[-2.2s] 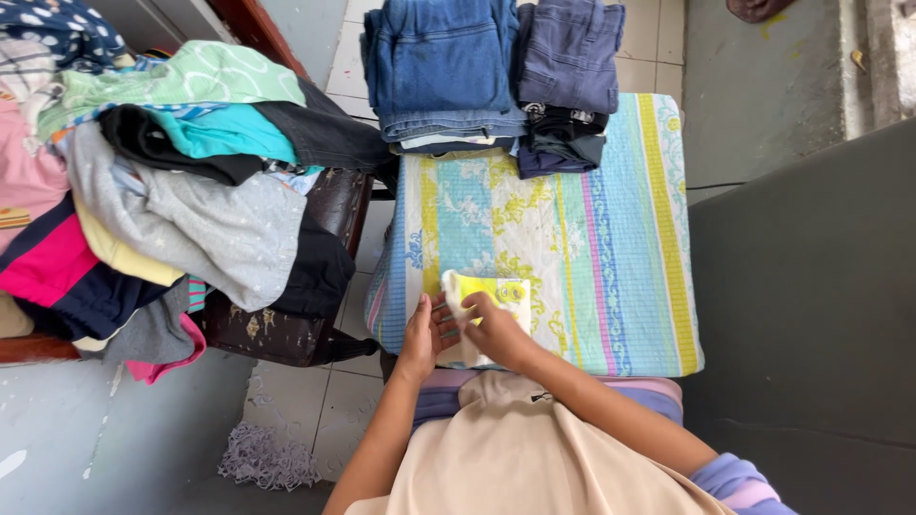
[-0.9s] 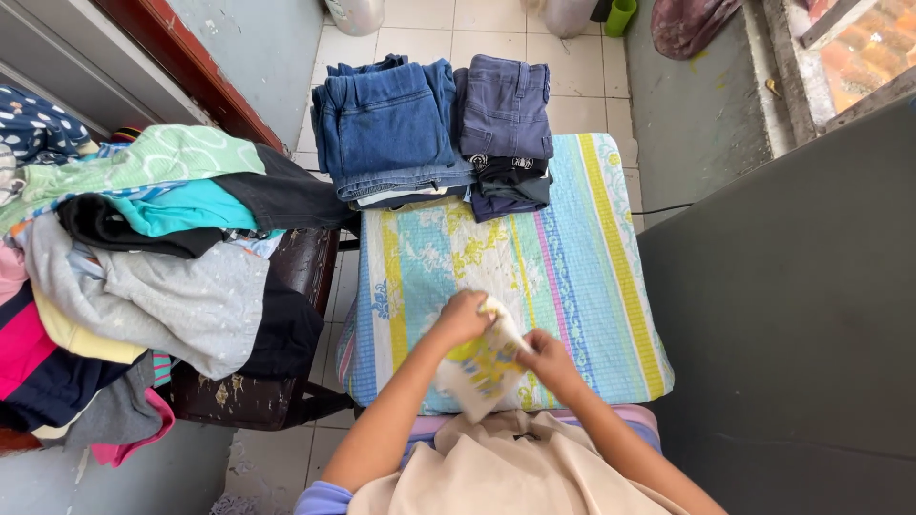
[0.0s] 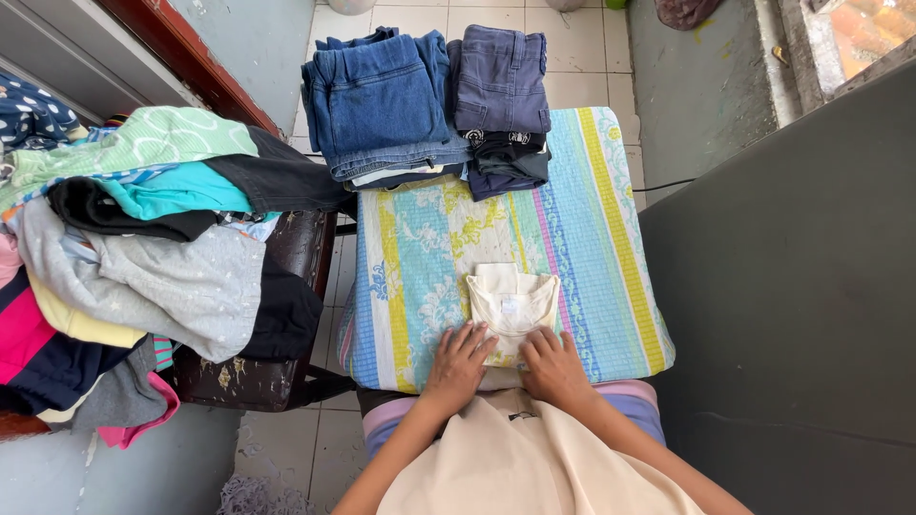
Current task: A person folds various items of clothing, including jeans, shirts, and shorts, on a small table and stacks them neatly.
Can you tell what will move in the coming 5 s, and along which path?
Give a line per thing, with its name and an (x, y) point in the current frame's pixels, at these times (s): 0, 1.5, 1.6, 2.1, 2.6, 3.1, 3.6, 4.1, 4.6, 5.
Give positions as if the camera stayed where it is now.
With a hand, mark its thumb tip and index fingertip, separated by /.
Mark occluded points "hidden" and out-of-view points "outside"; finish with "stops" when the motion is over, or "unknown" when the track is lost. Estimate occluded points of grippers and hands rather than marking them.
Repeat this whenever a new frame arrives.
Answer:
white shirt with yellow print: (512, 315) (503, 61) (501, 60) (510, 70) stops
left hand: (485, 365)/(496, 338) (423, 323)/(414, 301) (421, 324)/(413, 300) (424, 330)/(415, 304) (131, 253)/(95, 239) (141, 213)/(145, 206) (162, 144)/(141, 125) (319, 213)/(311, 202) (337, 272)/(332, 256) (290, 305)/(292, 289)
right hand: (530, 368)/(524, 349) (460, 121)/(470, 80) (460, 123)/(474, 75) (455, 312)/(447, 278) (452, 328)/(449, 275) (454, 331)/(450, 277) (453, 336)/(451, 281) stops

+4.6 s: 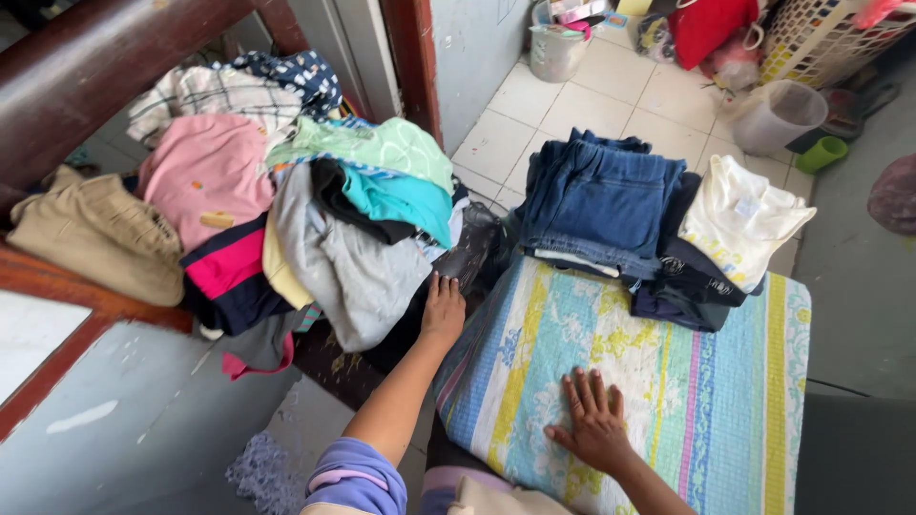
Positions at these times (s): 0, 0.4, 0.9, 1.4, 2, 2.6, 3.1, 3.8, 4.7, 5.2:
navy polka-dot shorts: (293, 79) (293, 79) (293, 79) (293, 79) (271, 82) (236, 25) (372, 199) (597, 432) (616, 441) (614, 452)
left hand: (460, 312)/(460, 293) (422, 331)/(429, 317) (338, 185)/(330, 164) (334, 164)/(334, 148) (286, 99)/(285, 76) (156, 65)/(140, 14) (260, 158)/(289, 148) (596, 377)/(591, 362) (516, 493)/(535, 485) (515, 499)/(536, 478)
right hand: (547, 430)/(566, 375) (545, 434)/(562, 379) (543, 437)/(563, 383) (536, 439)/(560, 384) (554, 413)/(562, 387) (533, 432)/(559, 379) (526, 402)/(546, 351) outside/(616, 429) outside/(704, 490) outside/(703, 495)

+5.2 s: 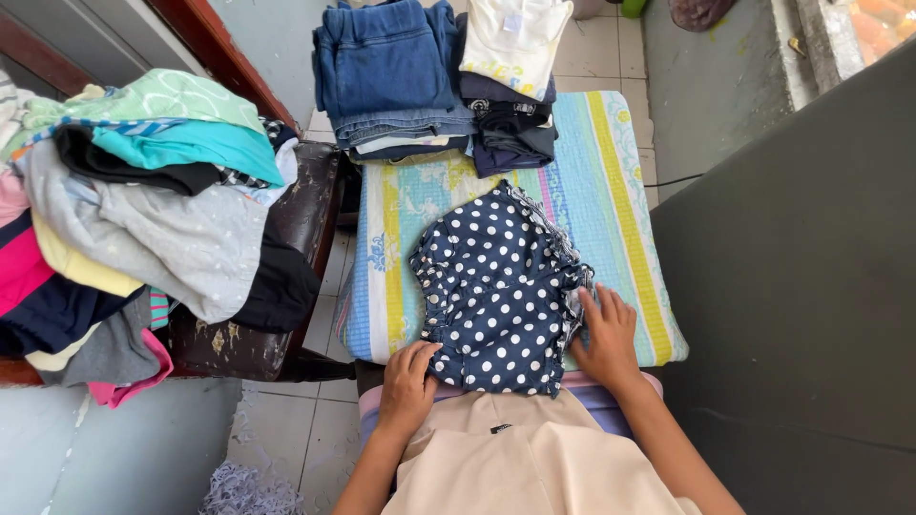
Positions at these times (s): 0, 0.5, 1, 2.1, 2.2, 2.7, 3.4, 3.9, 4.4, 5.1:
navy polka-dot shorts: (499, 293) (488, 326) (482, 315) (482, 270) (480, 289) (475, 292) (480, 292) (472, 303) stops
left hand: (429, 372)/(438, 345) (416, 369)/(418, 377) (416, 314)/(408, 316) (409, 292)/(407, 306) (414, 316)/(412, 329) (459, 301)/(454, 282) (471, 312)/(453, 271) (468, 311)/(451, 272) (522, 312)/(527, 274) (526, 317)/(512, 271)
right hand: (577, 338)/(581, 292) (569, 331)/(576, 344) (526, 279)/(545, 281) (554, 290)/(543, 287) (549, 315)/(537, 313) (499, 291)/(493, 271) (527, 238)/(534, 218) (536, 284)/(532, 285) (541, 294)/(531, 289) (528, 286)/(541, 293)

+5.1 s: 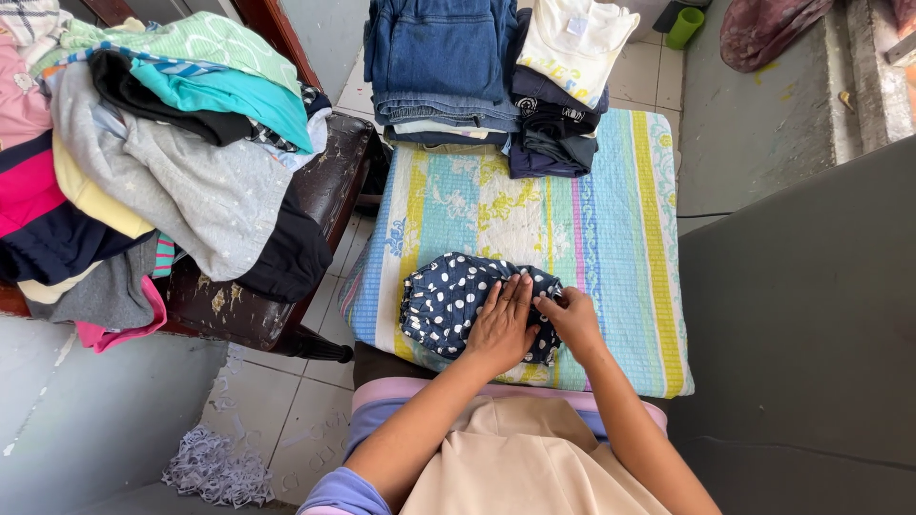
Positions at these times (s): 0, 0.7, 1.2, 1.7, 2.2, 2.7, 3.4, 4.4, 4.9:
navy polka-dot shorts: (477, 306) (504, 317) (494, 309) (492, 314) (488, 318) (496, 329) (510, 309) (504, 311) (519, 311)
left hand: (536, 329)/(530, 280) (501, 291)/(519, 278) (482, 297)/(457, 281) (475, 300)/(446, 265) (483, 304)/(439, 280) (479, 334)/(467, 295) (497, 338)/(495, 343) (488, 330)/(473, 328) (489, 283)/(492, 273)
right hand: (541, 298)/(552, 307) (540, 297)/(557, 271) (496, 328)/(486, 285) (470, 328)/(485, 275) (464, 332)/(484, 276) (514, 322)/(522, 288) (542, 335)/(536, 333) (480, 375)/(494, 295) (528, 307)/(503, 307)

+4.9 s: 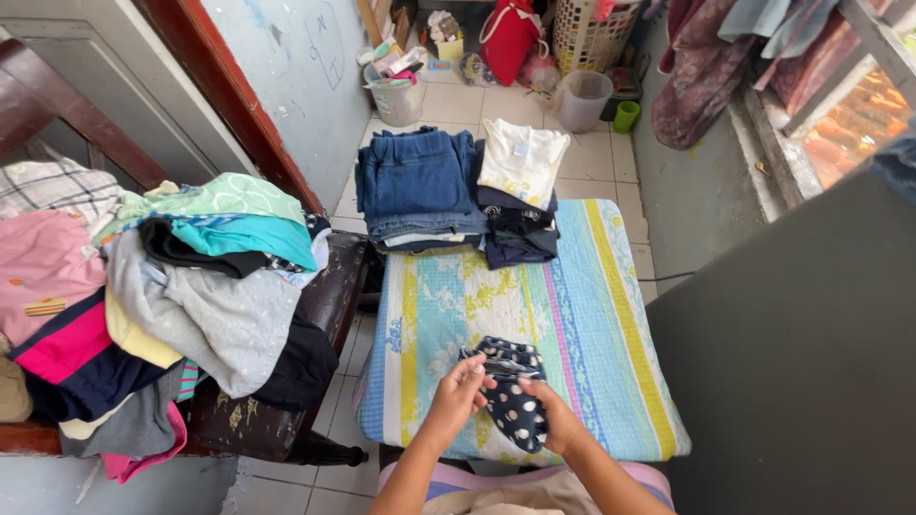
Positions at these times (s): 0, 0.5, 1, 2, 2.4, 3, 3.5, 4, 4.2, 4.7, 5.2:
navy polka-dot shorts: (511, 389) (561, 201) (500, 154) stops
cream plaid pants: (60, 192) (60, 192) (60, 192) (60, 192) (60, 192) (60, 192) (60, 192) (44, 213) (42, 209) (45, 215) outside
left hand: (480, 367)/(484, 357) (453, 388)/(434, 353) (453, 390)/(434, 359) (446, 385)/(431, 354) (283, 345)/(284, 333) (130, 336)/(67, 336) (122, 213)/(87, 189) (86, 204)/(86, 200) (53, 197)/(56, 192) (24, 198)/(22, 199) outside
right hand: (519, 384)/(498, 387) (547, 245)/(556, 209) (479, 199)/(495, 145) (457, 369)/(451, 329) (457, 369)/(453, 333) stops

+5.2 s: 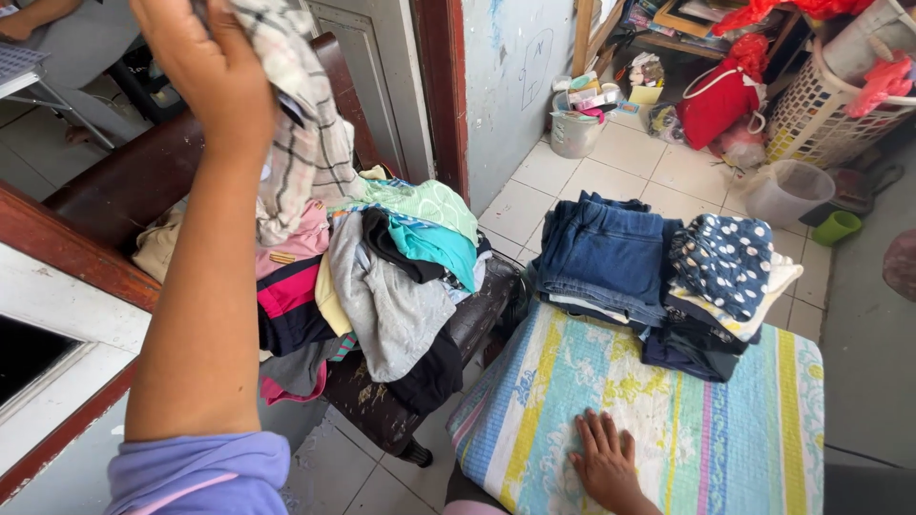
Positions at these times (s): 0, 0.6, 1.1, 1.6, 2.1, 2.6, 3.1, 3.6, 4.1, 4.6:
cream plaid pants: (298, 122) (647, 419) (722, 484) (668, 486) outside outside (752, 381) (642, 484) (647, 492) (641, 484)
left hand: (206, 6)/outside (610, 345)/(613, 341) (578, 456)/(587, 454) (549, 481)/(527, 448) (560, 504)/(542, 490) outside/(532, 505) (555, 372)/(544, 349) outside/(509, 514) outside outside
right hand: (571, 454)/(580, 418) (616, 411)/(620, 398) outside (714, 503)/(735, 489) outside outside (873, 449)/(902, 452) outside outside outside

